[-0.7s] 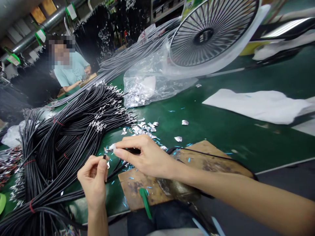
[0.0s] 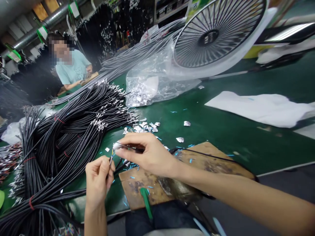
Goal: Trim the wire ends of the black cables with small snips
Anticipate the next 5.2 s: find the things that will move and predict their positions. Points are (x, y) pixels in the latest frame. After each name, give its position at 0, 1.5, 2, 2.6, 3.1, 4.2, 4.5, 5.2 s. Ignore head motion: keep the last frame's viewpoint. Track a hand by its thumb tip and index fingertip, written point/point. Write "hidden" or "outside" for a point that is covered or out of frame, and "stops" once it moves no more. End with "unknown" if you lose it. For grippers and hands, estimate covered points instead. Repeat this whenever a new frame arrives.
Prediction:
small black snips: (132, 148) (130, 142) (131, 139) (129, 146) (133, 144) (141, 124) (131, 141) (133, 137)
left hand: (111, 156)/(112, 173) (112, 154)/(111, 171) (115, 158)/(118, 162) (110, 157)/(115, 168) (109, 155)/(112, 173) (112, 156)/(115, 174) (110, 155)/(114, 172) (109, 155)/(111, 174)
right hand: (115, 150)/(118, 153) (115, 142)/(121, 147) (115, 151)/(120, 150) (118, 153)/(123, 154) (115, 143)/(122, 146) (124, 131)/(129, 137) (116, 150)/(123, 154) (120, 135)/(128, 141)

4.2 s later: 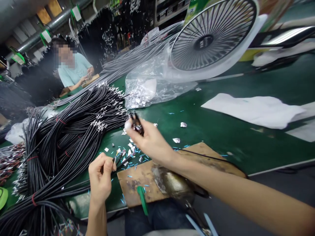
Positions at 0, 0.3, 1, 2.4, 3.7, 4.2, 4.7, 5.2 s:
small black snips: (137, 125) (128, 141) (129, 137) (127, 153) (132, 152) (130, 151) (131, 141) (130, 151)
black cable: (114, 159) (113, 156) (110, 156) (110, 158) (108, 153) (110, 155) (115, 158) (110, 157)
left hand: (110, 155)/(113, 172) (108, 154)/(111, 170) (107, 154)/(109, 172) (109, 153)/(111, 171) (107, 155)/(111, 160) (108, 157)/(111, 161) (112, 159)/(114, 163) (107, 158)/(111, 163)
right hand: (121, 132)/(126, 137) (114, 150)/(120, 153) (117, 135)/(125, 141) (113, 158)/(107, 148) (121, 150)/(110, 140) (118, 153)/(112, 138) (121, 150)/(113, 145) (118, 155)/(113, 142)

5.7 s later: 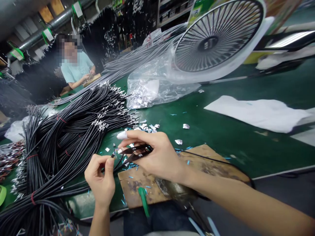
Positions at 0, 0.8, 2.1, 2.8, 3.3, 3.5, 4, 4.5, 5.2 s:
small black snips: (136, 152) (134, 156) (131, 151) (131, 148) (137, 140) (139, 132) (124, 134) (129, 144) (131, 151)
left hand: (109, 157)/(114, 162) (112, 157)/(115, 162) (109, 157)/(114, 164) (114, 158)/(114, 163) (107, 150)/(112, 159) (109, 150)/(107, 150) (105, 150)/(106, 152) (115, 151)/(116, 143) (109, 151)/(115, 156)
right hand: (123, 151)/(117, 140) (127, 151)/(114, 142) (119, 155)/(110, 143) (118, 152)/(111, 140) (127, 143)/(116, 134) (125, 131)/(119, 134) (110, 135)/(119, 145) (121, 143)/(113, 143) (115, 151)/(107, 148)

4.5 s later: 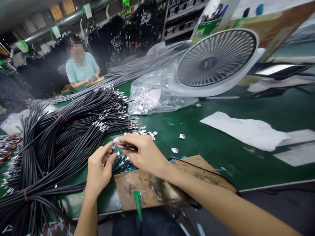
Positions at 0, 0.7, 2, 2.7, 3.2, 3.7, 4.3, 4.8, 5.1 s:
small black snips: (129, 147) (131, 154) (133, 154) (128, 152) (131, 154) (134, 153) (129, 150) (123, 155) (120, 156)
black cable: (112, 148) (108, 152) (112, 155) (108, 153) (108, 153) (113, 155) (115, 156) (112, 162) (106, 162)
left hand: (114, 153)/(116, 145) (109, 152)/(114, 158) (113, 155)/(112, 161) (107, 152)/(111, 159) (108, 154)/(111, 160) (113, 158)/(116, 161) (113, 158)/(116, 157) (111, 159)/(118, 160) (110, 159)/(115, 159)
right hand: (121, 145)/(114, 144) (116, 153)/(108, 148) (117, 152)/(114, 157) (116, 150)/(111, 146) (117, 150)/(112, 150) (119, 150)/(116, 156) (119, 148)/(121, 153) (131, 151)/(120, 154) (132, 153)/(121, 155)

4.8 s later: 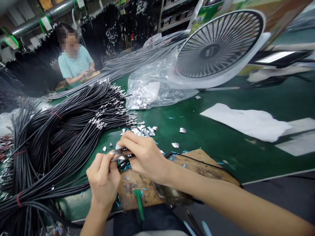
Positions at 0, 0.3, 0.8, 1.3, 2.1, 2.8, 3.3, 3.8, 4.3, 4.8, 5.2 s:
small black snips: (122, 154) (118, 155) (123, 151) (127, 152) (131, 152) (131, 142) (128, 161) (131, 132) (130, 134) (130, 144) (128, 151)
black cable: (110, 161) (104, 162) (112, 154) (100, 152) (102, 154) (112, 154) (115, 166) (107, 152) (107, 152) (109, 151) (111, 154)
left hand: (109, 158)/(117, 159) (108, 158)/(113, 158) (116, 155)/(117, 158) (100, 152)/(101, 157) (102, 154)/(106, 163) (111, 155)/(113, 160) (121, 162)/(117, 180) (107, 152)/(112, 153) (112, 154)/(113, 158) (109, 153)/(113, 163) (111, 155)/(117, 163)
right hand: (130, 149)/(118, 153) (131, 151)/(119, 154) (122, 147)/(119, 153) (113, 148)/(107, 152) (113, 148)/(115, 164) (115, 149)/(124, 155) (125, 151)/(118, 160) (118, 144)/(114, 151) (128, 152)/(110, 144) (115, 147)/(114, 149) (117, 149)/(116, 153)

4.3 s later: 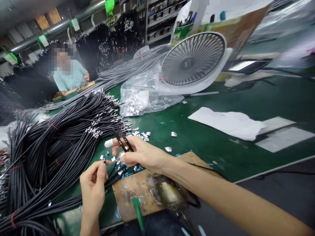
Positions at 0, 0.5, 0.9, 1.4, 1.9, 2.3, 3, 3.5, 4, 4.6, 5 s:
small black snips: (124, 142) (125, 152) (123, 160) (120, 149) (123, 181) (130, 158) (122, 161) (124, 162) (126, 160) (125, 161) (127, 155)
black cable: (104, 161) (105, 161) (107, 163) (104, 168) (102, 167) (106, 167) (98, 169) (100, 169) (97, 171) (101, 167) (108, 169)
left hand: (108, 164)/(110, 167) (105, 163)/(111, 172) (108, 164)/(114, 172) (106, 168)/(108, 169) (104, 166)/(106, 170) (106, 167)/(109, 175) (98, 168)/(102, 171) (101, 170)/(102, 178) (101, 168)/(102, 173) (101, 167)/(104, 181) (106, 166)/(109, 184)
right hand: (123, 160)/(106, 153) (111, 156)/(111, 157) (113, 158)/(112, 162) (108, 159)/(115, 166) (117, 165)/(115, 175) (112, 156)/(119, 168) (110, 158)/(104, 163) (111, 158)/(108, 169) (111, 157)/(111, 170) (112, 158)/(107, 164) (106, 160)/(116, 163)

